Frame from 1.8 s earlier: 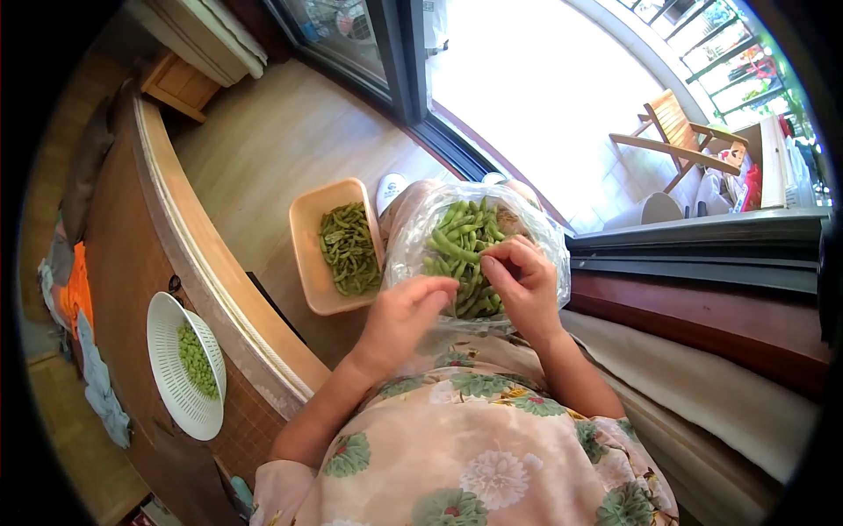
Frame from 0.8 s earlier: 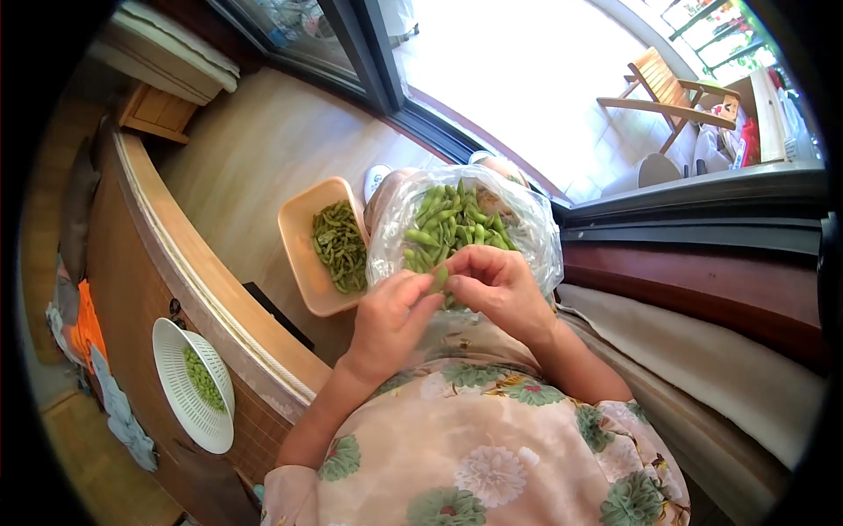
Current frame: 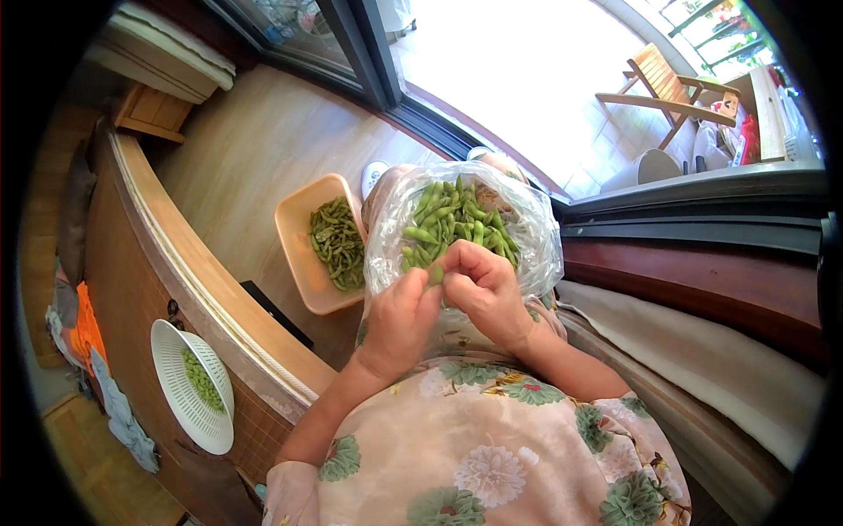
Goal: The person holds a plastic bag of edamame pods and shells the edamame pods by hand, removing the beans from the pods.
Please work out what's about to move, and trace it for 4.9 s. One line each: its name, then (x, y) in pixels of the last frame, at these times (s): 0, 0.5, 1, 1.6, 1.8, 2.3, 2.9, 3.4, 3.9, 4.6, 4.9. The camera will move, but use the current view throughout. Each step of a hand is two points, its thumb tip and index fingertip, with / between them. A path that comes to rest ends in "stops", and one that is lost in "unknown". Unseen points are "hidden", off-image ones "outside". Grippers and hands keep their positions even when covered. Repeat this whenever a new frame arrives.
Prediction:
left hand: (437, 290)/(425, 292) (426, 279)/(425, 293) (419, 270)/(431, 295) (420, 271)/(441, 293) (423, 274)/(445, 296) (427, 281)/(441, 294) (441, 279)/(433, 266) (425, 275)/(438, 258) (435, 286)/(439, 266) (431, 283)/(438, 283) (423, 278)/(439, 286)
right hand: (450, 282)/(440, 279) (446, 278)/(435, 279) (449, 277)/(436, 278) (455, 276)/(442, 280) (456, 271)/(446, 271) (454, 273)/(444, 272) (440, 270)/(441, 281) (444, 263)/(443, 273) (454, 252)/(452, 263) (450, 266)/(452, 274) (450, 271)/(452, 277)

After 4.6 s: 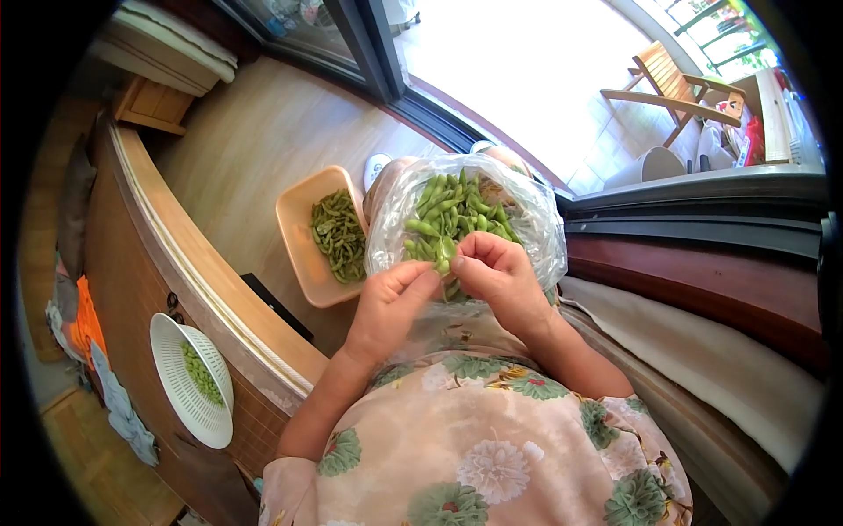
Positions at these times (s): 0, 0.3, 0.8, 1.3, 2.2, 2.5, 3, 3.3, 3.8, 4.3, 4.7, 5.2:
green edamame pod: (444, 260) (441, 260) (438, 258) (437, 255) (448, 243) (447, 244) (443, 249) (437, 247) (438, 244) (447, 236) (323, 244) hidden
shelled edamame beans: hidden hidden (435, 272) hidden hidden hidden hidden hidden hidden hidden (218, 313) hidden
left hand: (433, 277)/(441, 277) (425, 272)/(441, 280) (414, 270)/(431, 274) (436, 282)/(451, 278) (439, 277)/(434, 268) (434, 272)/(432, 269) (418, 259)/(435, 275) (415, 259)/(437, 272) (424, 260)/(436, 280) (415, 275)/(434, 261) (229, 313)/(221, 281) (166, 385)/(163, 372)
right hand: (453, 260)/(455, 268) (453, 265)/(454, 271) (453, 269)/(456, 263) (455, 266)/(455, 262) (453, 265)/(460, 268) (452, 262)/(462, 265) (452, 264)/(456, 267) (443, 266)/(448, 273) (447, 261)/(450, 267) (454, 250)/(456, 257) (337, 255)/(337, 248) (342, 298)/(333, 290)

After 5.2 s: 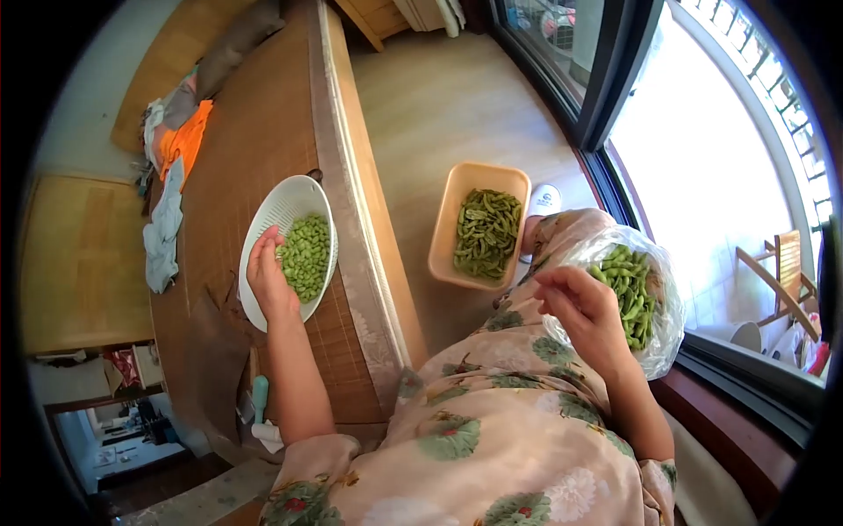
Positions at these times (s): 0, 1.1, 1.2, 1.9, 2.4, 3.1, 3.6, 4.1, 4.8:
green edamame pod: hidden (616, 280) (616, 280) (624, 313) (626, 321) (621, 319) stops
left hand: (268, 242)/(272, 230) (576, 303)/(587, 290) (596, 295)/(613, 284) (614, 310)/(623, 304) (611, 330)/(615, 323) (612, 328)/(610, 322) (609, 334)/(608, 323) (611, 320)/(605, 328) (609, 315)/(602, 331)
right hand: (550, 293)/(542, 281) (648, 321)/(640, 315) (646, 323)/(639, 318) (643, 321)/(638, 309) (634, 325)/(629, 314) (623, 330)/(622, 329) (622, 330)/(624, 329) (624, 328)/(622, 324) (630, 323)/(625, 323)

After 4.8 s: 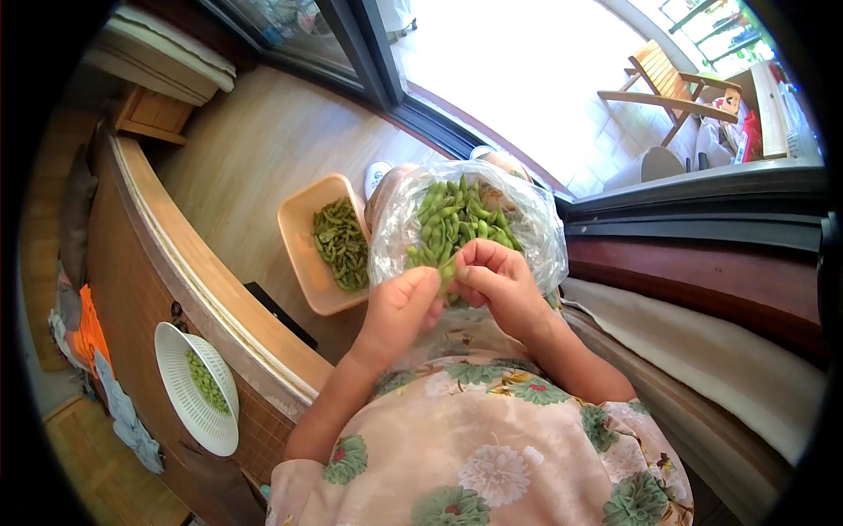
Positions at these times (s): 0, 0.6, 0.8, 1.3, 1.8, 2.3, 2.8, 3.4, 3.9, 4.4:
left hand: (434, 276)/(444, 293) (441, 281)/(437, 304) (438, 277)/(445, 302) (439, 281)/(440, 289) (432, 280)/(435, 283) (430, 281)/(439, 282) (419, 285)/(438, 276) stops
right hand: (461, 269)/(458, 272) (451, 282)/(452, 288) (457, 278)/(455, 285) (454, 274)/(455, 280) (449, 277)/(449, 277) (451, 275)/(450, 276) (444, 287)/(446, 280) (446, 284)/(448, 278) (446, 286)/(452, 285) (446, 284)/(454, 283)

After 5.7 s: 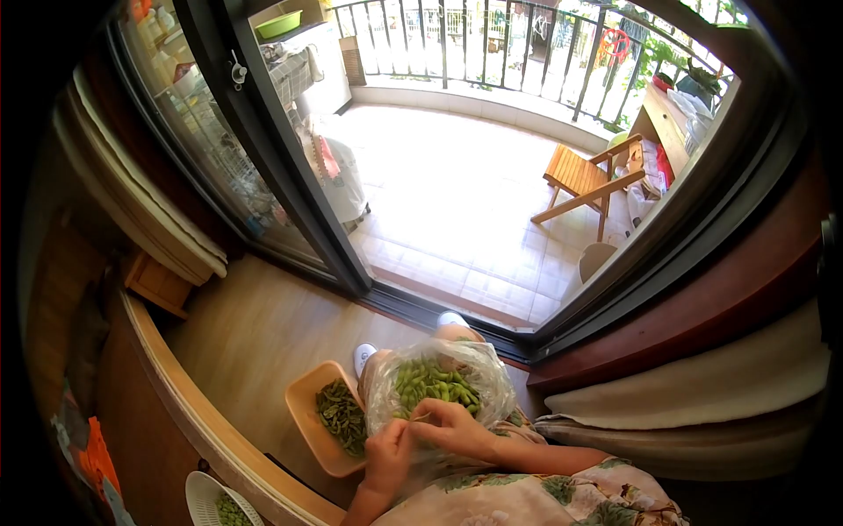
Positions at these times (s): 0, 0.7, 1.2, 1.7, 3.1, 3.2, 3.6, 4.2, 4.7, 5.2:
green edamame pod: (410, 419) (414, 427) (415, 425) (412, 422) (405, 422) (405, 422) (406, 421) (401, 433) (377, 436) (304, 428)
left hand: (413, 427)/(411, 431) (425, 438)/(411, 441) (417, 434)/(411, 428) (400, 428)/(412, 425) (215, 496)/(214, 495) (220, 497)/(220, 495) (205, 490)/(199, 483) (404, 447)/(403, 424) (367, 441)/(371, 427) (298, 432)/(297, 421)
right hand: (415, 429)/(416, 427) (419, 428)/(422, 434) (418, 425)/(420, 431) (415, 426)/(417, 429) (414, 428)/(414, 429) (414, 428)/(414, 429) (415, 427)/(415, 429) (409, 440)/(405, 436) (410, 440)/(403, 429) (425, 417)/(419, 410)

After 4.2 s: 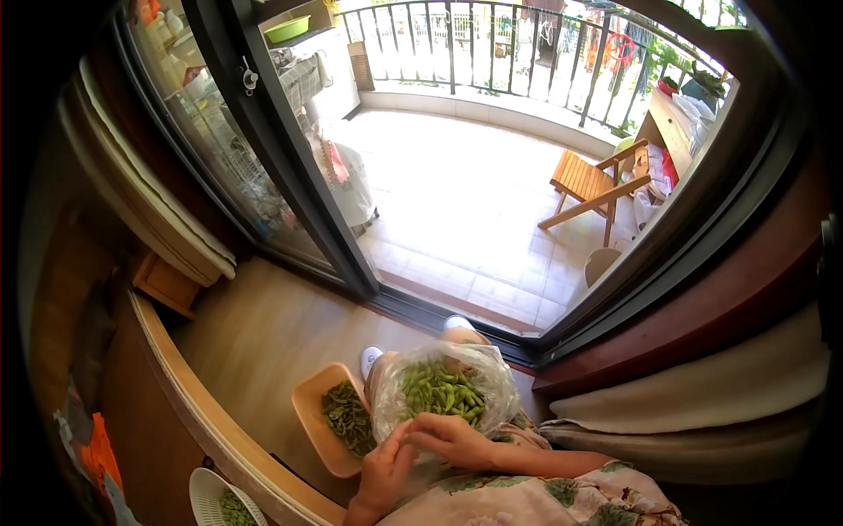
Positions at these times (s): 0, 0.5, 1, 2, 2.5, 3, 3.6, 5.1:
green edamame pod: (406, 433) (382, 436) (309, 428) hidden hidden hidden hidden hidden
left hand: (409, 446)/(408, 423) (372, 441)/(376, 426) (303, 431)/(303, 421) (407, 426)/(414, 416) (405, 426)/(412, 416) (417, 430)/(418, 414) (423, 434)/(423, 430) (428, 427)/(421, 430)
right hand: (414, 439)/(409, 435) (414, 439)/(407, 428) (430, 417)/(424, 411) (431, 436)/(426, 432) (428, 434)/(425, 427) (424, 426)/(421, 415) (425, 421)/(421, 420) (433, 420)/(428, 418)

